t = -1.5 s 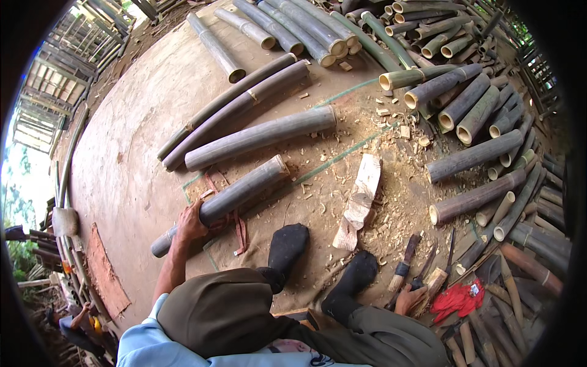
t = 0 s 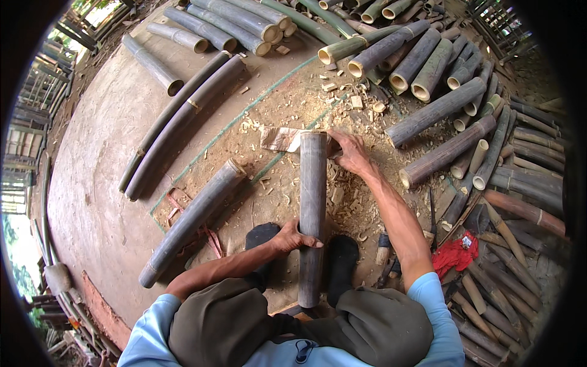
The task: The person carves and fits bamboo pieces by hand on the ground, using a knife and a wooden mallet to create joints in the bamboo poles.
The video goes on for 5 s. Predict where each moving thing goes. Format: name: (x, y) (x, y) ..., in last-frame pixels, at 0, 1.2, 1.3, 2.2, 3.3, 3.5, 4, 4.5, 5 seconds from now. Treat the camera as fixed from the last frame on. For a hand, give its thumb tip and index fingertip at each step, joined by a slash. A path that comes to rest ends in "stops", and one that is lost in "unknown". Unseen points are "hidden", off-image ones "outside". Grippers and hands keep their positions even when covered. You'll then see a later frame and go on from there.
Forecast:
straight gray bamboo tube: (312, 218) (305, 194) (305, 206) (307, 181) (312, 191) (318, 190) stops
notched wooden block: (295, 140) (312, 145) stops
thin bamboo measuring strip: hidden (481, 226) (481, 226) (460, 159) (305, 189) stops
short curved knife with wrapped handle: (383, 246) (383, 246) (383, 246) (383, 246) (383, 246) (393, 225) (398, 243) (330, 289) (327, 281)
left hand: (320, 244)/(316, 223) (211, 233)/(213, 221) (196, 226)/(195, 213) (319, 200)/(302, 190) (314, 213)/(299, 203) (317, 217)/(296, 216) (324, 223)/(292, 204) (324, 220)/(299, 210) (323, 219)/(304, 211)
right hand: (343, 155)/(327, 130) (438, 251)/(439, 251) (444, 241)/(446, 245) (411, 254)/(409, 256) (327, 221)/(332, 214) (375, 222)/(388, 219) (391, 247)/(396, 237) (340, 284)/(338, 279) (338, 281)/(335, 276)

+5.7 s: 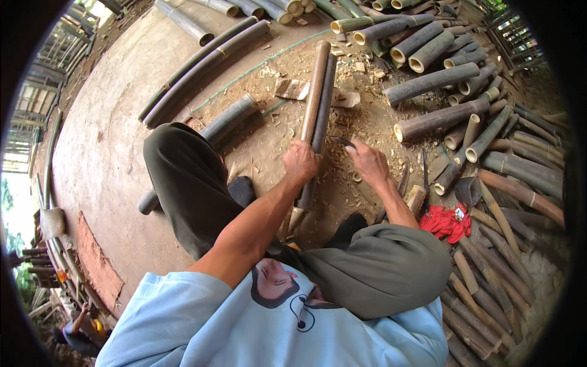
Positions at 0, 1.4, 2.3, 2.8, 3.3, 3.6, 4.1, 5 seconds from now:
straight gray bamboo tube: (320, 131) (310, 128) (314, 132) (324, 152) (323, 160) (322, 149) (325, 146) (313, 138)
notched wooden block: (316, 94) (316, 94) (316, 94) (316, 94) (316, 94) (316, 93) (319, 97) (329, 82)
thin bamboo measuring strip: (310, 119) (281, 116) (450, 192) hidden hidden hidden hidden hidden
short curved knife with wrapped handle: (349, 144) (362, 149) (363, 159) stops
left hand: (320, 157)/(297, 148) (287, 136)/(282, 134) (311, 147)/(295, 140) (332, 177)/(314, 171) (319, 150)/(301, 143) (306, 98)/(301, 80) (286, 105)/(293, 91) (273, 108)/(282, 87)
right hand: (350, 148)/(354, 150) (337, 161)/(356, 142) (419, 221)/(428, 226) (393, 261)/(403, 263) (400, 226)/(411, 220) (351, 137)/(367, 134) (317, 128)/(339, 129) (407, 181)/(410, 187)

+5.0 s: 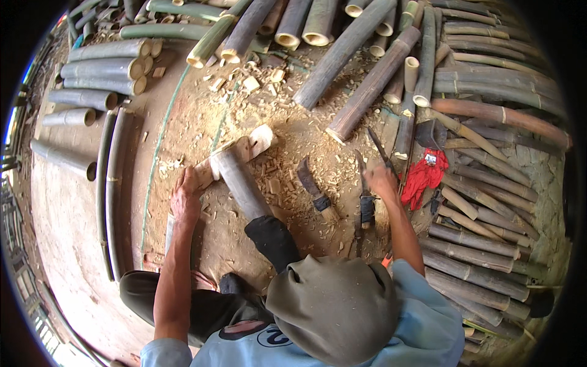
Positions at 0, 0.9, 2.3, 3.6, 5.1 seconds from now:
notched wooden block: (229, 156) (215, 170) stops
long straight knife with black handle: (382, 154) (386, 144) (267, 167) (260, 180) (273, 162)
long purple-brown bamboo pole: (115, 193) (115, 193) (145, 171) (200, 148) (111, 200)
left hand: (197, 192)/(188, 167) (149, 185)/(131, 175) (144, 165)/(139, 158) (151, 170)/(145, 157) (105, 191)/(109, 185)
right hand: (365, 168)/(371, 170) (389, 158)/(399, 149) (263, 187)/(273, 159) (234, 236)/(235, 199) (288, 180)/(292, 171)

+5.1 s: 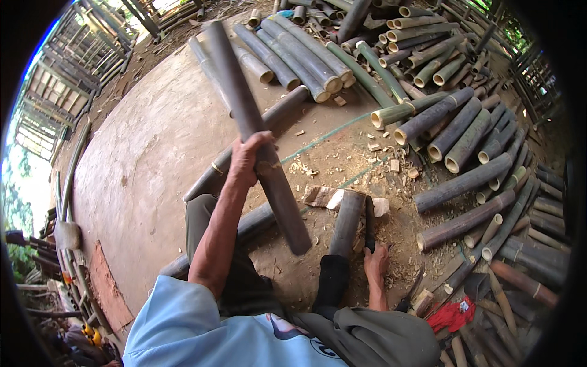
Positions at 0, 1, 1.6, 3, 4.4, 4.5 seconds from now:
long purple-brown bamboo pole: (256, 142) (377, 118) (402, 149) (411, 167) (353, 161) (340, 160)
left hand: (267, 133)/(268, 134) (395, 137)/(388, 115) (413, 176)/(414, 147) (402, 205)/(423, 160) (342, 192)/(341, 179) (335, 192)/(333, 180)

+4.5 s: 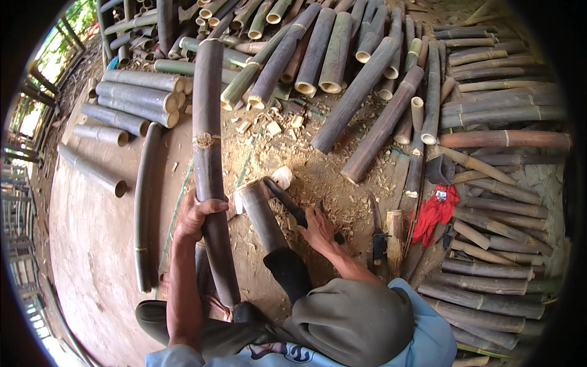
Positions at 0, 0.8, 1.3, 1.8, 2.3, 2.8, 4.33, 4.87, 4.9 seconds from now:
long straight knife with black handle: (292, 206) (313, 169) (287, 167) (279, 173) (318, 187) (351, 200) (232, 189) (231, 192) (236, 189)
long purple-brown bamboo pole: (209, 174) (363, 191) (336, 208) (322, 192) (310, 179) (164, 221) (163, 215) stops
wooden club mallet: (394, 240) (394, 240) (394, 240) (394, 240) (394, 240) (394, 240) (399, 225) (298, 109) (300, 103)
left hand: (221, 208)/(219, 194) (360, 210)/(347, 161) (343, 213)/(329, 178) (321, 192)/(306, 162) (308, 189)/(280, 155) (171, 236)/(157, 226) (224, 197)/(208, 203) stops
right hand: (303, 225)/(311, 213) (337, 201)/(331, 203) (336, 191)/(333, 194) (317, 196)/(320, 194) (327, 192)/(330, 188) (349, 196)/(345, 201) (386, 246)/(394, 233) (311, 168)/(318, 130) (301, 175)/(307, 139)

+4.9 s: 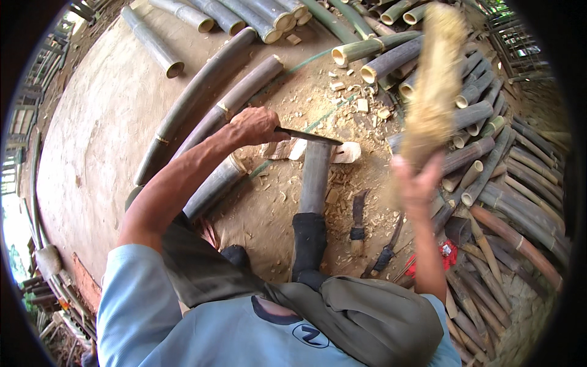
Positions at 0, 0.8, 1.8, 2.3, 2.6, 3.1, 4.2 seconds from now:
long straight knife with black handle: (301, 135) (296, 136) (310, 130) (293, 172) (291, 172) (289, 172) (286, 169)
wooden club mallet: (429, 106) (407, 38) (411, 107) (402, 160) (391, 158) (296, 245) (301, 241)
left hand: (284, 140)/(262, 134) (283, 142)/(262, 134) (291, 122)/(277, 115) (271, 173)/(267, 165) (267, 175)/(264, 168) (258, 169)/(261, 168) (254, 168)/(256, 166)
right hand: (391, 160)/(407, 134) (404, 82)/(412, 52) (394, 153)/(397, 128) (391, 187)/(392, 180) (382, 190)/(387, 175) (355, 217)/(352, 198) (351, 197)/(350, 195)

